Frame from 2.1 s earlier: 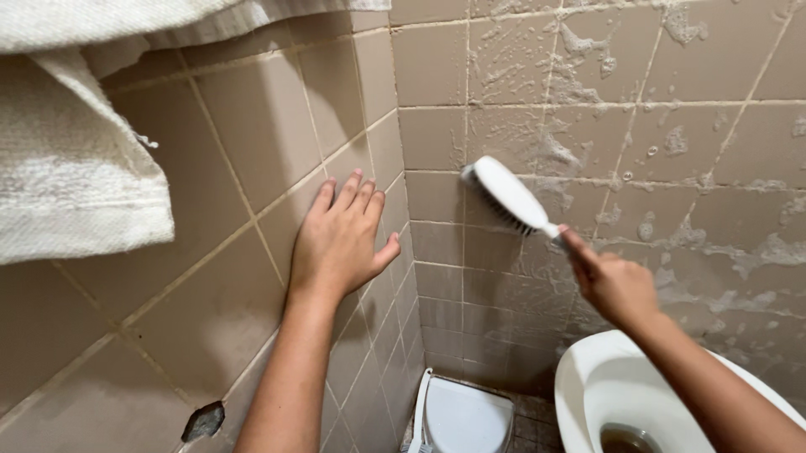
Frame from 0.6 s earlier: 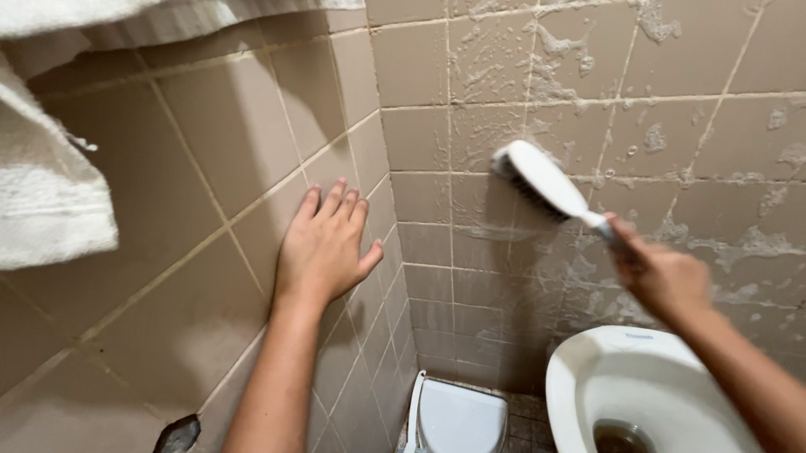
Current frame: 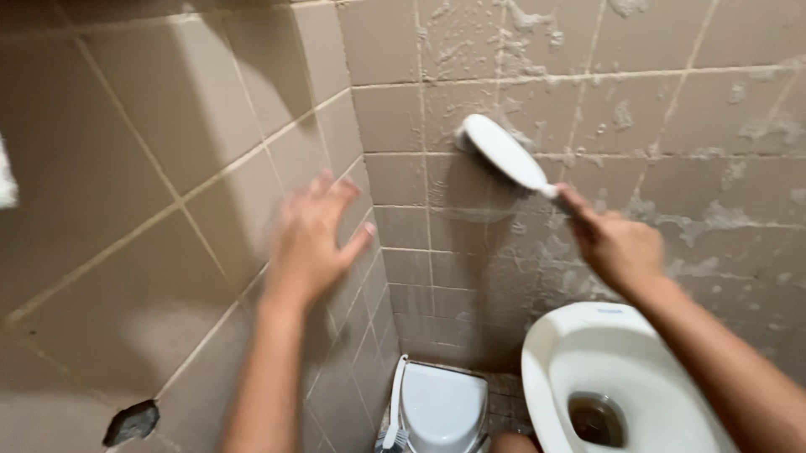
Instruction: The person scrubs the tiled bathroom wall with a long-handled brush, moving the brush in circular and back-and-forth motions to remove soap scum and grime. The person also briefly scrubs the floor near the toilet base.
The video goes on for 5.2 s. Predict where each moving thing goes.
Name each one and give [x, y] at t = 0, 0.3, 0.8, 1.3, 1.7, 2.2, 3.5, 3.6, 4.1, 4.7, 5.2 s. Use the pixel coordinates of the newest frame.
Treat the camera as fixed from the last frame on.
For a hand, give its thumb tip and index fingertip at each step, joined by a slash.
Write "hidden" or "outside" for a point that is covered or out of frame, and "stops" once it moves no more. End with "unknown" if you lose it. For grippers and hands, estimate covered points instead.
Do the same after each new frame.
white scrub brush with grey handle: [524, 170] [492, 217] [481, 210] [488, 181] [507, 183] [548, 159] [502, 146] [497, 167] [502, 176] [511, 190] [490, 198]
left hand: [375, 235]/[358, 195] [461, 369]/[453, 336] [418, 411]/[411, 391] [405, 414]/[400, 401] [407, 417]/[402, 401] [405, 410]/[403, 396] [405, 410]/[400, 395] [405, 411]/[401, 396] [404, 408]/[396, 393] [406, 417]/[397, 397] [402, 423]/[394, 401]
right hand: [570, 224]/[557, 193] [551, 255]/[520, 228] [537, 238]/[509, 215] [549, 208]/[522, 187] [570, 213]/[545, 188] [607, 212]/[584, 180] [550, 194]/[535, 165] [548, 203]/[529, 178] [556, 211]/[534, 185] [582, 222]/[549, 197] [543, 234]/[522, 210]

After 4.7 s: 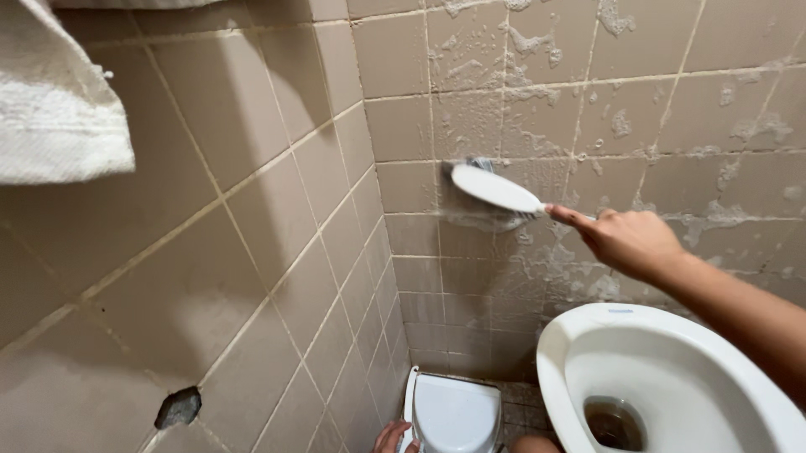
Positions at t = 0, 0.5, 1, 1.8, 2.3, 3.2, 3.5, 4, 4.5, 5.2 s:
white scrub brush with grey handle: [516, 199] [497, 208] [485, 236] [489, 263] [497, 261] [532, 268] [532, 266] [504, 294] [473, 319] [560, 285]
left hand: [420, 433]/[410, 414] [417, 439]/[407, 417] [415, 443]/[407, 422] [413, 442]/[405, 423] [415, 443]/[407, 424] [416, 439]/[408, 420] [416, 439]/[407, 419] [423, 445]/[419, 428] [437, 449]/[429, 430] [428, 446]/[423, 431]
right hand: [584, 225]/[551, 203] [548, 240]/[527, 218] [543, 259]/[516, 242] [543, 279]/[512, 263] [559, 273]/[526, 253] [591, 282]/[568, 262] [593, 279]/[568, 258] [530, 356]/[522, 353] [515, 373]/[499, 377] [551, 353]/[561, 335]

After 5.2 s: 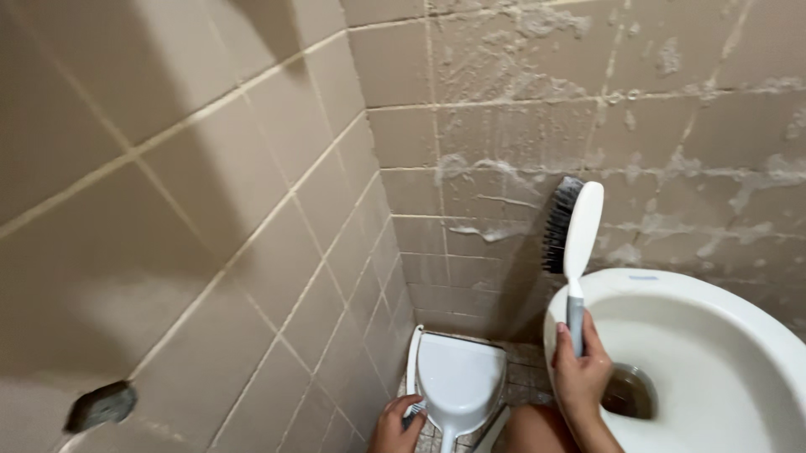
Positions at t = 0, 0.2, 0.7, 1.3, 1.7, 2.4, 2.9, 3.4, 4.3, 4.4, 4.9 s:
white scrub brush with grey handle: [578, 254] [511, 239] [499, 245] [487, 247] [482, 253] [483, 250] [513, 234] [499, 244] [488, 231] [474, 217] [464, 236]
right hand: [560, 330]/[574, 310] [531, 311]/[547, 281] [512, 306]/[525, 277] [511, 301]/[520, 283] [508, 307]/[518, 290] [508, 307]/[517, 289] [517, 295]/[531, 279] [515, 302]/[527, 287] [520, 288]/[525, 260] [519, 270]/[517, 240] [519, 260]/[492, 238]

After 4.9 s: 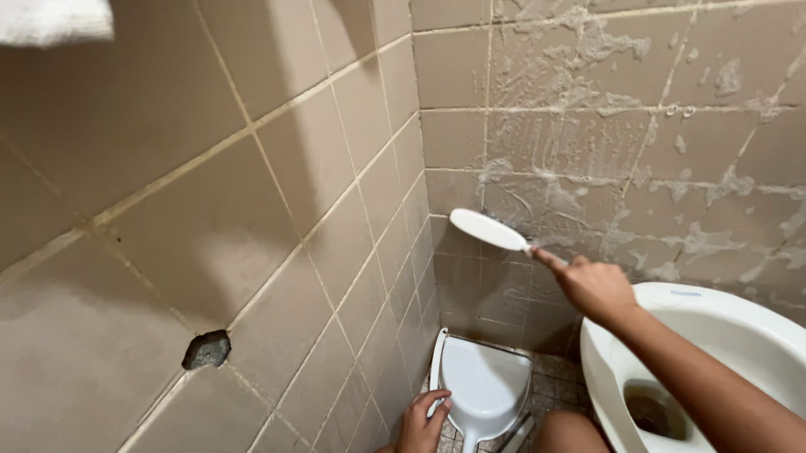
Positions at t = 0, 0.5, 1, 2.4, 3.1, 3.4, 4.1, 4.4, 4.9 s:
white scrub brush with grey handle: [506, 238] [571, 234] [567, 229] [579, 159] [552, 129] [529, 207] [542, 182] [523, 281] [494, 299]
left hand: [447, 400]/[447, 391] [446, 402]/[445, 393] [444, 400]/[445, 391] [446, 401]/[445, 390] [446, 399]/[445, 389] [445, 398]/[445, 389] [437, 389]/[439, 385] [430, 371]/[439, 366] [459, 390]/[464, 386]
right hand: [560, 264]/[534, 241] [644, 267]/[608, 235] [645, 265]/[606, 235] [643, 200]/[623, 168] [607, 179]/[592, 147] [593, 242]/[569, 213] [574, 248]/[577, 211] [534, 332]/[536, 332] [498, 356]/[500, 359]

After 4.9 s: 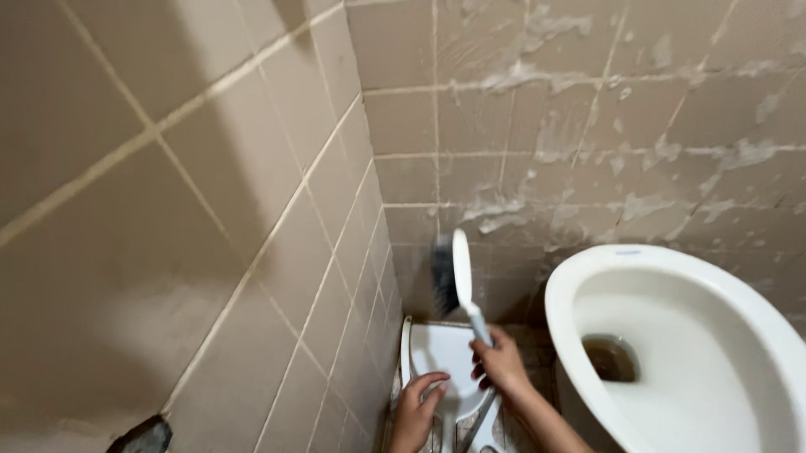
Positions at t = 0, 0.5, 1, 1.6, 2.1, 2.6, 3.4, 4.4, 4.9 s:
white scrub brush with grey handle: [462, 287] [485, 261] [496, 261] [497, 257] [498, 275] [493, 274] [513, 267] [483, 302] [456, 321]
right hand: [475, 345]/[478, 347] [492, 320]/[499, 330] [504, 319]/[506, 325] [504, 322]/[505, 325] [510, 327]/[511, 331] [514, 330]/[517, 329] [513, 331]/[514, 335] [511, 355]/[519, 353] [482, 374]/[496, 371]

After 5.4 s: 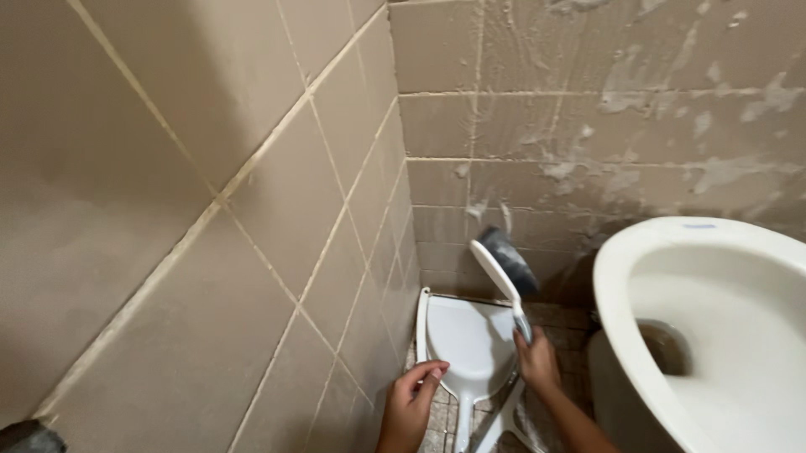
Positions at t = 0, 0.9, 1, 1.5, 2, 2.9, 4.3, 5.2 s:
white scrub brush with grey handle: [506, 284] [473, 278] [486, 285] [487, 291] [485, 278] [488, 253] [499, 276] [495, 279]
right hand: [515, 328]/[523, 332] [484, 325]/[486, 335] [497, 331]/[496, 339] [491, 337]/[491, 346] [489, 323]/[488, 334] [491, 305]/[491, 316] [502, 327]/[502, 333] [504, 332]/[506, 338]

